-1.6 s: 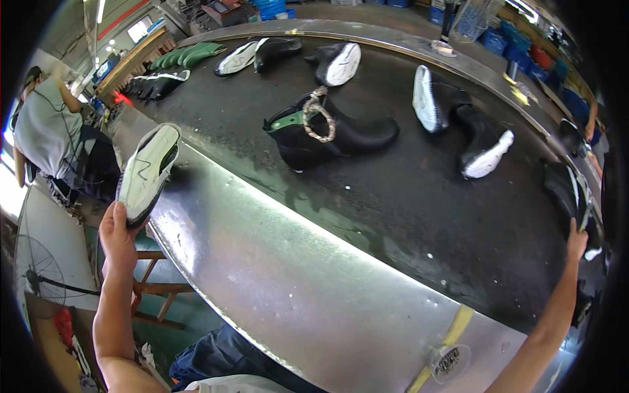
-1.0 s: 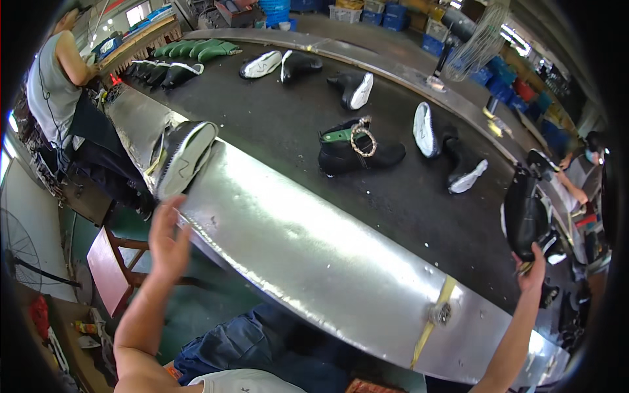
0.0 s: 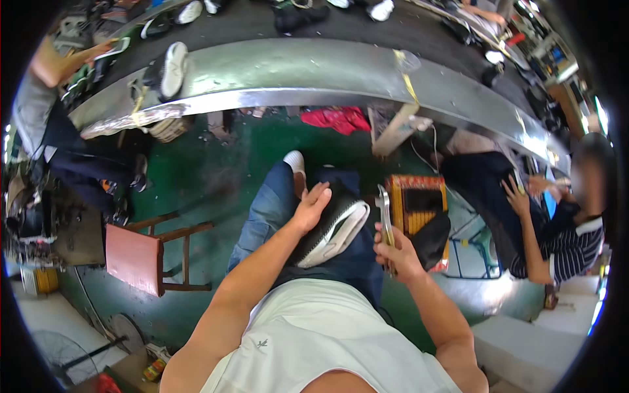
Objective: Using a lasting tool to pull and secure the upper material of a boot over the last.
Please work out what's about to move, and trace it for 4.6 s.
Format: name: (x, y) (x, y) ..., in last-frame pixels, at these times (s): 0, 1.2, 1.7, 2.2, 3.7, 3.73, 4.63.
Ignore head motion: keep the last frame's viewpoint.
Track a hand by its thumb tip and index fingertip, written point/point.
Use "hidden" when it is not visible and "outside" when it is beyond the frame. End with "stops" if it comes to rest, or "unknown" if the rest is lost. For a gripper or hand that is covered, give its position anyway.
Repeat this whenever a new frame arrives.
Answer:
black ankle boot on green last: (332, 226) (321, 235) (323, 233) (325, 233) (333, 215) stops
metal lasting pliers: (387, 226) (351, 236) (346, 226) (367, 201) (337, 246) (336, 246) (370, 229)
left hand: (331, 197)/(322, 181) (321, 209)/(320, 186) (319, 208)/(326, 188) (330, 202)/(327, 190) (304, 219)/(310, 217) (306, 218)/(309, 215) (328, 236)/(331, 213)
right hand: (377, 245)/(377, 230) (348, 249)/(342, 253) (348, 246)/(350, 240) (358, 225)/(356, 230) (346, 260)/(347, 251) (345, 260)/(346, 250) (374, 247)/(376, 247)

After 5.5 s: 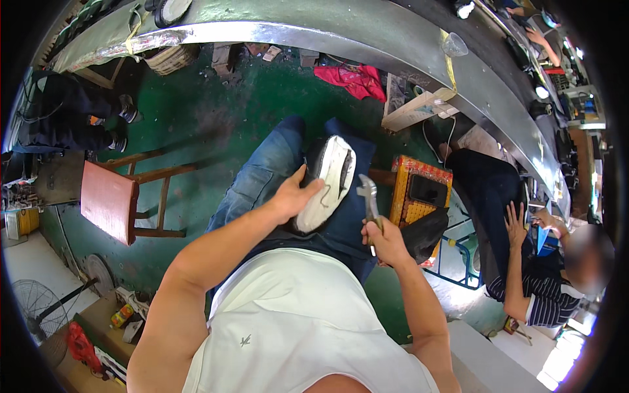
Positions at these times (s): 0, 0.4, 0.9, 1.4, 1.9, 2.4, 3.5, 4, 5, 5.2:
black ankle boot on green last: (325, 184) (303, 192) (298, 189) (295, 191) (296, 191) (319, 200) (310, 204) (289, 178) (298, 189) (298, 190)
metal lasting pliers: (371, 208) (387, 211) (353, 196) (341, 190) (344, 219) (377, 245) (345, 226) (338, 228) (349, 215) (345, 212)
left hand: (322, 181)/(304, 167) (278, 203)/(290, 162) (276, 203)/(287, 169) (277, 203)/(287, 171) (289, 138)/(274, 145) (329, 146)/(311, 148) (310, 165)/(297, 170) (312, 199)/(300, 198) (307, 203)/(307, 201) (307, 199)/(309, 195)
right hand: (366, 226)/(365, 228) (382, 236)/(382, 231) (378, 206)/(373, 180) (375, 203)/(368, 188) (369, 231)/(372, 224) (399, 276)/(405, 266) (362, 253)/(366, 233) (362, 248)/(361, 221) (374, 234)/(373, 222) (374, 232)/(371, 218)

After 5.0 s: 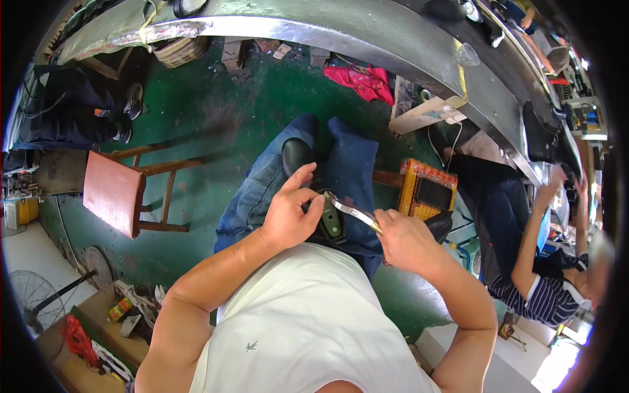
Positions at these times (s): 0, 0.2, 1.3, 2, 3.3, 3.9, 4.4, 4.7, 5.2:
black ankle boot on green last: (313, 189) (311, 189) (313, 200) (309, 196) (348, 198) (353, 199) (354, 199) (344, 198) (345, 189)
metal lasting pliers: (361, 215) (357, 212) (359, 211) (394, 237) (371, 227) (368, 225) (372, 219) (367, 212) (363, 203)
left hand: (321, 202)/(321, 200) (320, 199)/(323, 195) (316, 142)/(305, 141) (311, 148)/(298, 148) (335, 197)/(335, 189) (336, 206)/(334, 204) (339, 211)/(338, 211) (327, 187)/(328, 181) (342, 187)/(334, 162)
right hand: (385, 234)/(384, 223) (385, 232)/(383, 219) (371, 237)/(376, 233) (403, 261)/(396, 249) (371, 250)/(366, 247) (376, 253)/(375, 226) (384, 247)/(382, 225) (376, 236)/(383, 231) (367, 218)/(370, 214)

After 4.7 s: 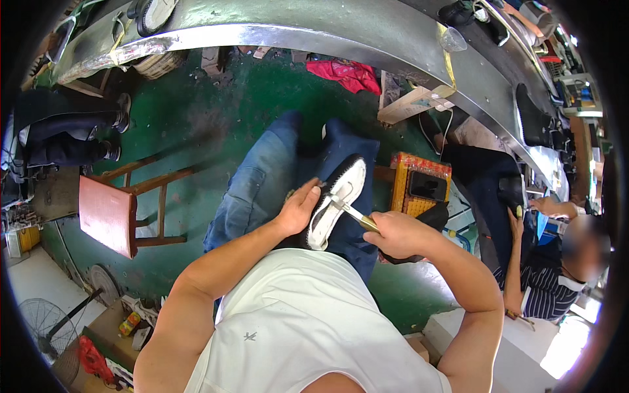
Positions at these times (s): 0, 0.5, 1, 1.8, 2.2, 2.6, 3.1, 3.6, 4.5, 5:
black ankle boot on green last: (334, 201) (334, 192) (334, 191) (340, 198) (340, 195) (337, 195) (320, 166) outside outside outside
metal lasting pliers: (358, 216) (354, 206) (349, 205) (361, 185) (349, 202) (349, 210) (465, 120) (481, 80) (482, 87) (481, 89)
left hand: (316, 193)/(317, 185) (331, 191)/(322, 165) (325, 192)/(327, 162) (331, 204)/(345, 179) (334, 204)/(316, 168) (322, 222)/(316, 177) (321, 142)/(325, 148) outside outside outside
right hand: (368, 240)/(375, 234) (358, 221)/(362, 217) (341, 214)/(341, 226) (368, 189)/(368, 206) (353, 214)/(359, 216) (349, 226)/(357, 225) (458, 136)/(467, 134) (478, 89)/(489, 92) (480, 96)/(491, 95) (478, 97)/(490, 96)

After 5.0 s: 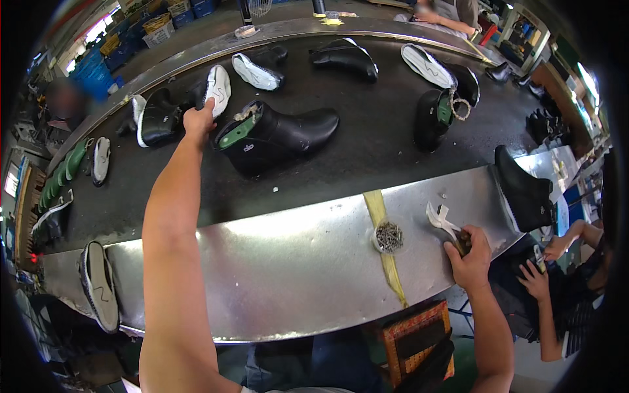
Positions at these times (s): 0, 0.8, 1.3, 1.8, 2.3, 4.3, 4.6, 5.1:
metal lasting pliers: (450, 229) (447, 227) (404, 353) (257, 357) (239, 354) outside stops
black ankle boot on green last: (212, 91) (201, 294) (174, 273) (185, 269) (189, 269) outside outside outside
left hand: (206, 99)/(195, 110) (200, 324)/(169, 275) (153, 273)/(154, 236) (160, 272)/(158, 239) (168, 274)/(162, 240) outside outside outside
right hand: (448, 245)/(463, 231) (445, 230)/(459, 215) (380, 351)/(377, 344) (279, 337)/(275, 314) (282, 329)/(269, 299) outside outside outside

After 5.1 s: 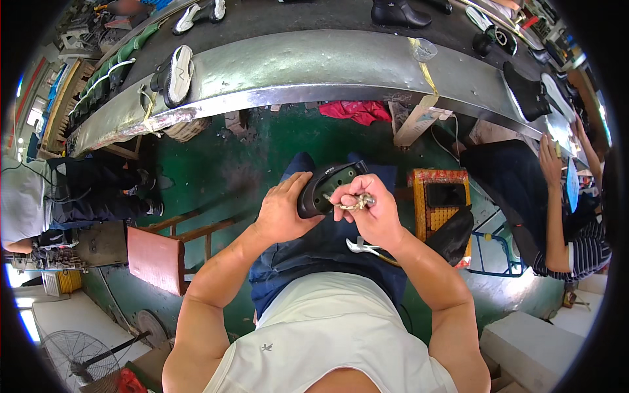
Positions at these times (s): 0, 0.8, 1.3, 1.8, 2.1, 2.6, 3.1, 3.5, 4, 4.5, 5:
metal lasting pliers: (374, 253) (374, 253) (375, 253) (376, 253) (381, 255) (377, 228) (366, 215) (362, 212) (369, 191) (368, 203) (402, 213)
black ankle boot on green last: (324, 192) (324, 205) (330, 214) (354, 215) (354, 221) (339, 220) (336, 223) (338, 222) (343, 221) (341, 222) (347, 198)
left hand: (317, 217)/(309, 173) (322, 227)/(315, 185) (334, 234)/(324, 199) (345, 203)/(332, 182) (380, 209)/(360, 170) (342, 191)/(337, 170) (333, 192)/(333, 174) (336, 191)/(341, 175) (342, 192)/(340, 177) (328, 233)/(328, 200) (329, 227)/(323, 187)
right hand: (345, 196)/(352, 190) (345, 188)/(340, 191) (330, 215)/(331, 191) (380, 272)/(389, 250) (392, 275)/(396, 253) (377, 248)/(372, 244) (365, 230)/(366, 237) (363, 227)/(367, 225) (368, 215)/(372, 220) (361, 226)/(363, 217) (392, 219)/(388, 222)

